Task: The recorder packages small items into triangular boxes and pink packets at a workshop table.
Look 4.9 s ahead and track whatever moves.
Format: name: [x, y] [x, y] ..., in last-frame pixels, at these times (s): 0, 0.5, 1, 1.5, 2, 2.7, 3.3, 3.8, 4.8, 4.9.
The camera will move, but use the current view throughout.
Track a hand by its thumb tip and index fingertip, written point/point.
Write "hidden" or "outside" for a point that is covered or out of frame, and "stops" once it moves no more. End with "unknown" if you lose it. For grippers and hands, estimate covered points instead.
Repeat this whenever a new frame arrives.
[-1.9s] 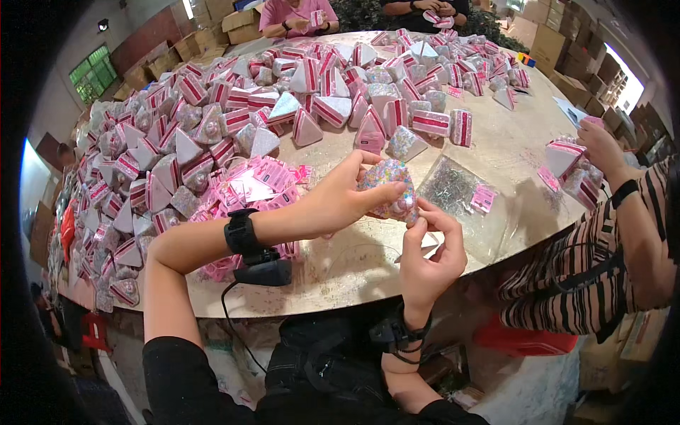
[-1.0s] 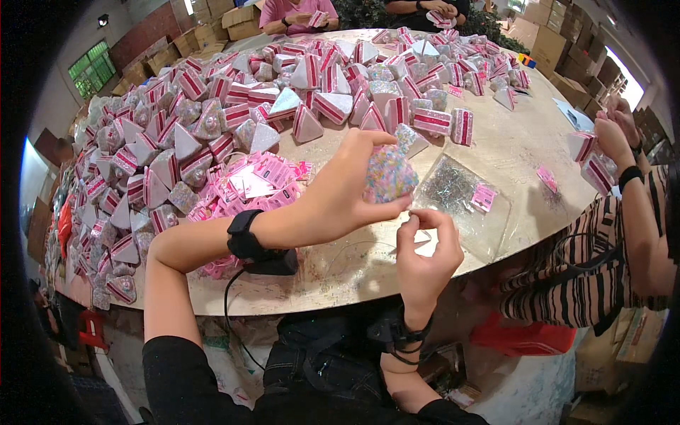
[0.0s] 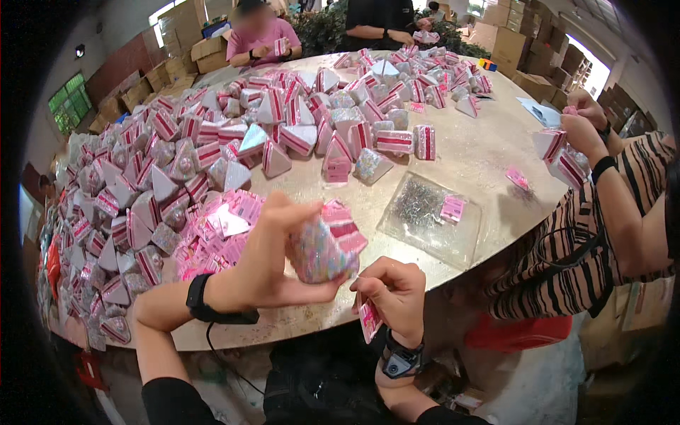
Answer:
glittery cake slice ornament: [326, 244] [330, 246] [434, 108] hidden hidden hidden hidden hidden hidden hidden
pink paper tag: [369, 318] [376, 325] [447, 151] hidden hidden hidden hidden hidden hidden hidden
glittery cake slice ornament: [253, 141] [253, 141] [253, 141] [251, 142] [242, 188] [232, 312] [353, 298] [350, 258] [360, 252] [360, 253]
pink paper tag: [453, 208] [453, 208] [453, 208] [452, 212] [451, 215] [454, 210] [448, 214] [439, 216] [440, 206] [415, 208]
left hand: [337, 273]/[317, 199] [329, 294]/[311, 243] [292, 253]/[295, 194] [245, 156]/[239, 139] [251, 192]/[247, 160] [226, 277]/[219, 244] [365, 322]/[342, 292] [358, 303]/[337, 265] [371, 304]/[367, 270] [370, 305]/[371, 270]
right hand: [355, 279]/[354, 284] [350, 274]/[338, 288] [460, 117]/[443, 127] [437, 218]/[438, 203] [446, 205]/[444, 202] [466, 214]/[463, 208] [468, 215]/[465, 207] [454, 228]/[462, 209] [468, 212]/[469, 212] [452, 217]/[448, 215]

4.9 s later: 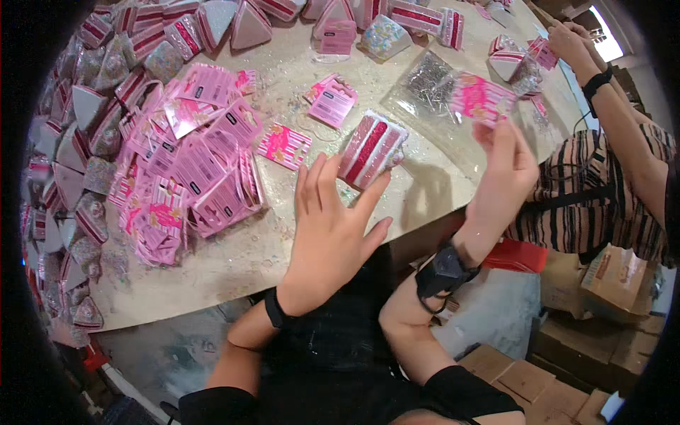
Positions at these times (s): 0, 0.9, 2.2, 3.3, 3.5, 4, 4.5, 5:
glittery cake slice ornament: [372, 149] [343, 129] stops
pink paper tag: [482, 100] [371, 209] [433, 124] [438, 155] [437, 148] [429, 168] [411, 193] [418, 222]
left hand: [378, 219]/[385, 173] [355, 231]/[353, 205] [417, 169]/[427, 129] [396, 164]/[374, 95] [398, 173]/[377, 99] [393, 177]/[404, 155] [379, 173]/[378, 168] [423, 206]/[428, 178]
right hand: [500, 121]/[488, 115] [398, 203]/[381, 190] [406, 157]/[426, 153] [421, 163]/[440, 166] [421, 165]/[440, 164] [404, 184]/[414, 139] [386, 180]/[379, 152] [423, 220]/[418, 212]

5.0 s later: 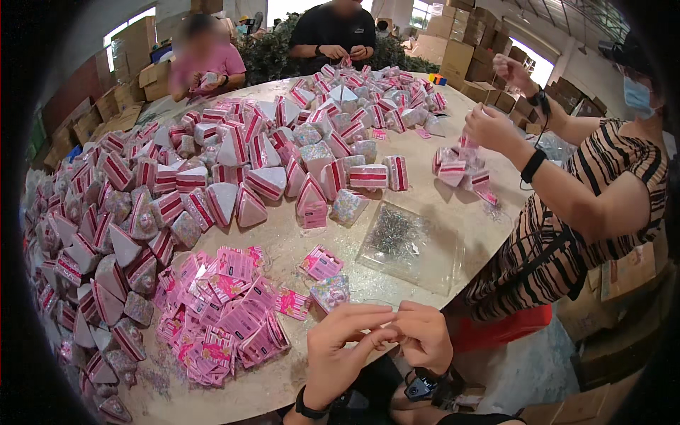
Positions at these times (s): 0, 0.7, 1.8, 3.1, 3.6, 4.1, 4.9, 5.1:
glittery cake slice ornament: [330, 292] [330, 292] [330, 292] [352, 293] [354, 295] [353, 290] [366, 303] [366, 304]
left hand: [390, 329]/[389, 313] [414, 367]/[414, 344] [360, 313]/[354, 317] [363, 309]/[331, 265] [367, 304]/[338, 266] [362, 311]/[368, 272] [368, 312]/[363, 276] [369, 313]/[364, 279]
right hand: [399, 336]/[391, 332] [411, 350]/[407, 347] [367, 325]/[371, 316] [372, 280]/[370, 278] [375, 298]/[375, 292] [381, 311]/[388, 306] [389, 306]/[392, 296] [389, 308]/[392, 299]

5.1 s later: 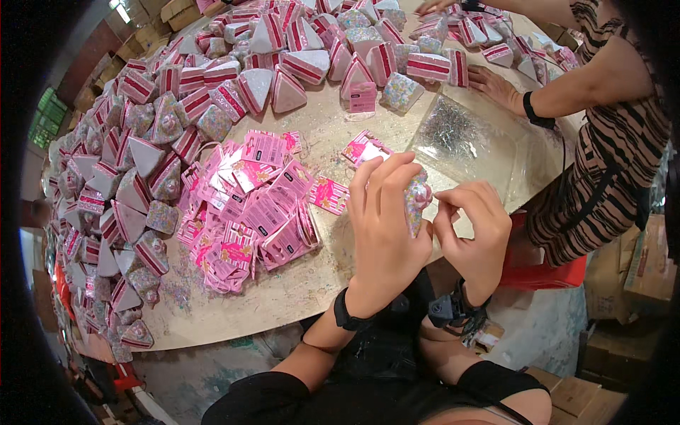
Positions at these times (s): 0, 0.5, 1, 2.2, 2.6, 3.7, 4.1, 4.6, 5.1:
glittery cake slice ornament: [416, 199] [412, 183] [434, 193] hidden hidden hidden hidden hidden hidden
glittery cake slice ornament: [402, 92] [402, 92] [402, 92] [402, 92] [402, 92] [402, 92] [402, 92] [401, 92] [419, 195]
left hand: [417, 213]/[417, 167] [420, 205]/[433, 182] [448, 238]/[460, 217] [439, 222]/[426, 179] [429, 218]/[410, 177] [444, 226]/[445, 190] [446, 228]/[449, 201] [437, 218]/[426, 188] [433, 224]/[402, 162]
right hand: [440, 210]/[446, 199] [446, 205]/[446, 198] [440, 233]/[471, 176] [471, 142]/[471, 127] [486, 118]/[481, 104] [444, 143]/[441, 123] [474, 115]/[475, 107] [407, 106]/[404, 78] [460, 211]/[463, 184]

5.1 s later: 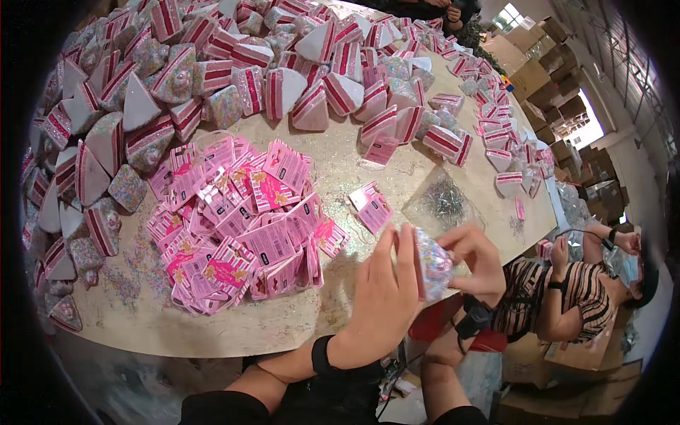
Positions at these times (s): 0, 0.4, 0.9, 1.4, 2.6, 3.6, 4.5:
glittery cake slice ornament: [427, 265] [435, 284] [450, 283] [416, 253] [395, 268] stops
pink paper tag: [373, 208] [371, 212] [390, 201] [414, 195] hidden hidden hidden
left hand: [415, 286]/[414, 230] [450, 309]/[450, 253] [465, 321]/[460, 257] [420, 283]/[412, 242] [453, 351]/[465, 336] [435, 303]/[446, 273] [432, 299]/[428, 268]
right hand: [442, 280]/[452, 260] [388, 203]/[379, 192] [392, 185]/[395, 170] [459, 183]/[443, 154] [483, 238]/[491, 225] [471, 217]/[477, 218] [437, 294]/[450, 289]

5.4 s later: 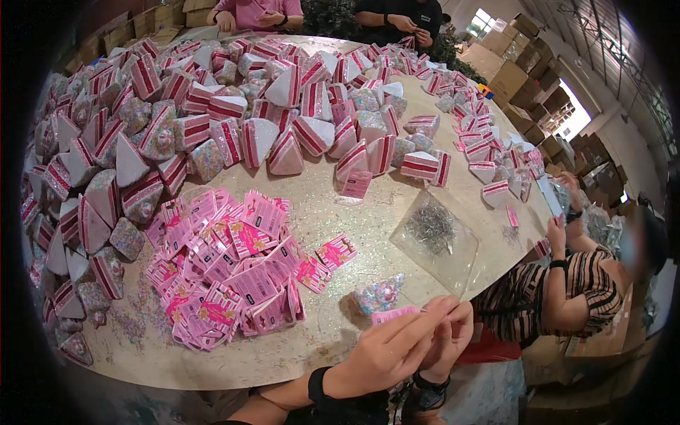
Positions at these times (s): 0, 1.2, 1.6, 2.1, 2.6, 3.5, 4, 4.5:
pink paper tag: [394, 316] [425, 367] [430, 364] [435, 361] [441, 357] [426, 360] stops
left hand: [427, 331]/[443, 304] [435, 353]/[438, 341] [429, 345]/[440, 336] [425, 347]/[439, 334] [431, 351]/[439, 340] [430, 342]/[435, 335] [425, 329]/[429, 325] [427, 333]/[424, 324]
right hand: [439, 323]/[443, 324] [436, 361]/[447, 345] [423, 355]/[423, 328] [432, 347]/[435, 329] [466, 343]/[458, 336] [436, 344]/[427, 337] [445, 338]/[441, 333] [444, 349]/[432, 333]

